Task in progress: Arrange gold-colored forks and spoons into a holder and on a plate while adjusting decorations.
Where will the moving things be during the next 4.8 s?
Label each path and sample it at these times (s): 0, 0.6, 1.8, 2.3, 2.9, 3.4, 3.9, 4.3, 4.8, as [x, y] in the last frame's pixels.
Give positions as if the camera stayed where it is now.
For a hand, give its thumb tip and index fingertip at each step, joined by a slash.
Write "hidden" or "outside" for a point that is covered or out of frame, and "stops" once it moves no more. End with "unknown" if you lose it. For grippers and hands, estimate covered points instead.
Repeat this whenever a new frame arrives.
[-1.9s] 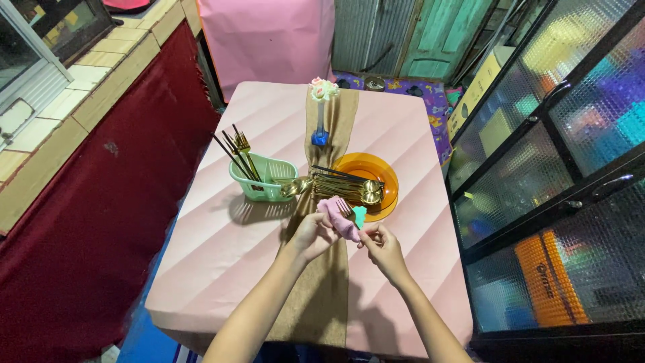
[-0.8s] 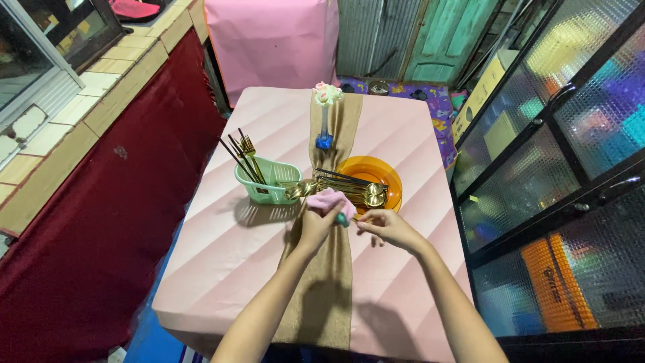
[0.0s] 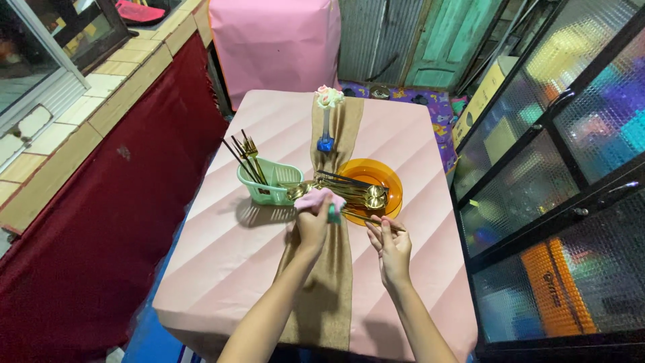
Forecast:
gold fork: [361, 217] [368, 223] [372, 226] [373, 227] [383, 211] [370, 219] stops
left hand: [328, 197]/[324, 203] [335, 205]/[334, 210] [324, 212]/[321, 207] [339, 209]/[338, 205] [322, 201]/[322, 195] [342, 203]/[343, 199] [341, 211]/[343, 203] [341, 210]/[344, 205] [340, 207]/[340, 201]
right hand: [387, 221]/[385, 219] [395, 233]/[394, 229] [402, 238]/[402, 234] [402, 239]/[402, 236] [422, 225]/[422, 222] [401, 234]/[400, 230] [407, 231]/[407, 229] [406, 234]/[406, 231] [403, 230]/[403, 227]

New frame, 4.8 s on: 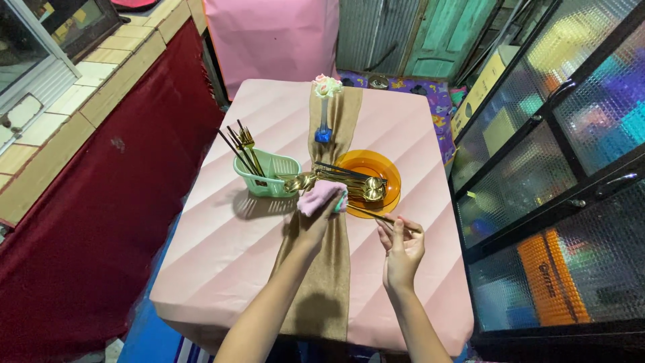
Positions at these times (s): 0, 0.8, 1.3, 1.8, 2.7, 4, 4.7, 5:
pink and green cloth: [322, 198] [313, 197] [321, 201] [310, 196] [321, 191] [333, 200] [343, 208] [347, 208]
gold fork: [370, 213] [370, 210] [369, 212] [370, 208] [370, 204] [368, 203] [359, 202] [357, 199]
left hand: [338, 198]/[338, 193] [335, 204]/[331, 197] [333, 200]/[332, 193] [326, 192]/[330, 185] [333, 194]/[337, 189] [346, 199]/[345, 191] [355, 208]/[350, 198] [359, 209]/[356, 201]
right hand: [401, 222]/[401, 219] [405, 220]/[405, 216] [401, 221]/[401, 218] [403, 219]/[403, 215] [401, 216]/[401, 212] [398, 211]/[397, 208] [386, 208]/[373, 203] [370, 199]/[362, 198]

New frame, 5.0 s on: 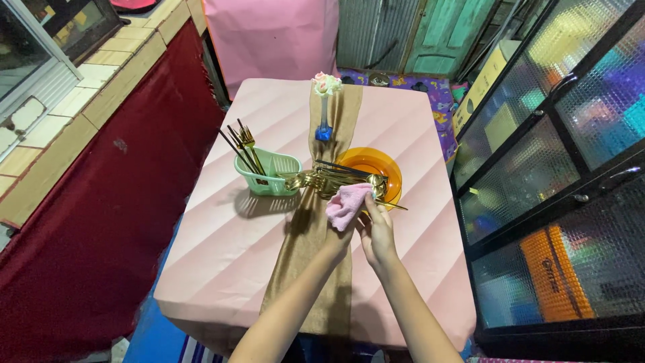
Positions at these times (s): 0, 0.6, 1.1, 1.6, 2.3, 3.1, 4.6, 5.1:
pink and green cloth: [349, 205] [359, 203] [365, 205] [392, 204] [365, 201] [393, 203] [378, 199] [361, 196]
gold fork: [359, 197] [364, 194] [369, 196] [357, 192] [370, 193] [359, 192] [372, 190] [378, 194]
left hand: [361, 207]/[358, 198] [336, 188]/[340, 190] [338, 191]/[342, 190] [330, 184]/[334, 187] [341, 188]/[346, 187] [331, 186]/[335, 190] [343, 186]/[348, 190] [350, 190]/[353, 188]
right hand: [372, 196]/[364, 195] [379, 192]/[370, 194] [382, 193]/[373, 196] [409, 193]/[401, 191] [382, 190]/[374, 189] [409, 194]/[401, 189] [396, 188]/[387, 184] [380, 191]/[376, 189]

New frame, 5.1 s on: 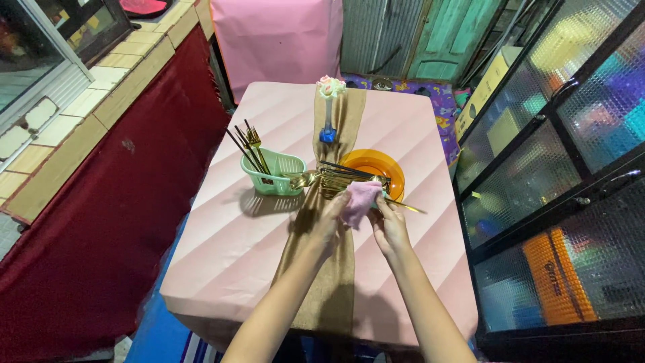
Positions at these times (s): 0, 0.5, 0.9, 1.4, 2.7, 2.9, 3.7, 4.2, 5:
pink and green cloth: [361, 201] [352, 197] [352, 195] [339, 193] [334, 183] [331, 182] [341, 197] [341, 183] [353, 187]
left hand: [350, 194]/[354, 192] [361, 192]/[360, 191] [364, 194]/[361, 191] [349, 194]/[344, 187] [344, 184]/[336, 182] [341, 181]/[331, 177] [347, 194]/[350, 188] [350, 174]/[346, 168] [355, 186]/[360, 174]
right hand: [381, 196]/[376, 193] [386, 197]/[374, 197] [384, 200]/[378, 197] [394, 202]/[387, 201] [392, 203]/[386, 201] [393, 202]/[386, 201] [395, 197]/[388, 195] [385, 203]/[370, 207] [378, 183]/[378, 173]

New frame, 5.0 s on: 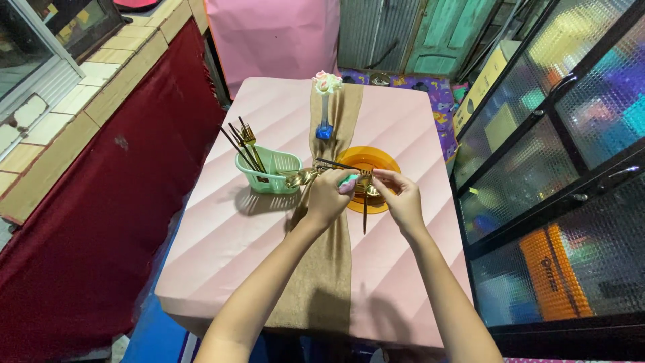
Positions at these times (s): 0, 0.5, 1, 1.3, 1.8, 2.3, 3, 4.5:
pink and green cloth: [349, 185] [345, 184] [318, 174] [291, 161] [249, 143] [224, 107] [228, 124] [228, 130]
gold fork: [365, 200] [357, 198] [337, 186] [313, 177] [278, 157] [258, 131] [258, 143] [245, 139]
left hand: [351, 184]/[356, 171] [346, 186]/[353, 173] [322, 173]/[326, 161] [294, 164]/[296, 149] [255, 142]/[253, 129] [229, 105]/[227, 95] [233, 119]/[232, 113] [234, 127]/[225, 122]
right hand: [375, 180]/[375, 170] [372, 181]/[370, 175] [347, 169]/[345, 164] [318, 156]/[315, 150] [275, 133]/[273, 129] [251, 99]/[247, 94] [250, 115]/[248, 113] [252, 129]/[253, 121]

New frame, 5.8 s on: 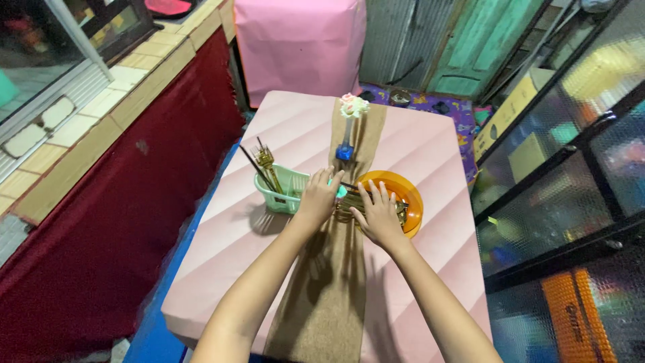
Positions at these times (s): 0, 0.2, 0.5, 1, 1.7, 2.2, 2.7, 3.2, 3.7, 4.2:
pink and green cloth: [341, 191] [355, 197] [374, 200] [389, 201] [378, 211] [373, 212] [376, 205] [374, 230] [371, 251] [369, 247]
gold spoon: hidden hidden hidden hidden hidden hidden [382, 209] [391, 225] [392, 256] [390, 264]
left hand: [337, 197]/[341, 171] [352, 200]/[356, 175] [374, 203]/[376, 179] [386, 205]/[392, 183] [376, 216]/[378, 198] [368, 212]/[371, 203] [369, 205]/[376, 200] [374, 235]/[378, 230] [379, 240]/[377, 241] [356, 226]/[367, 233]
right hand: [351, 210]/[361, 183] [365, 214]/[376, 188] [385, 217]/[397, 191] [402, 218]/[413, 193] [392, 218]/[398, 204] [402, 220]/[398, 208] [407, 214]/[407, 208] [407, 227]/[402, 226] [402, 245]/[398, 241] [389, 262]/[383, 259]

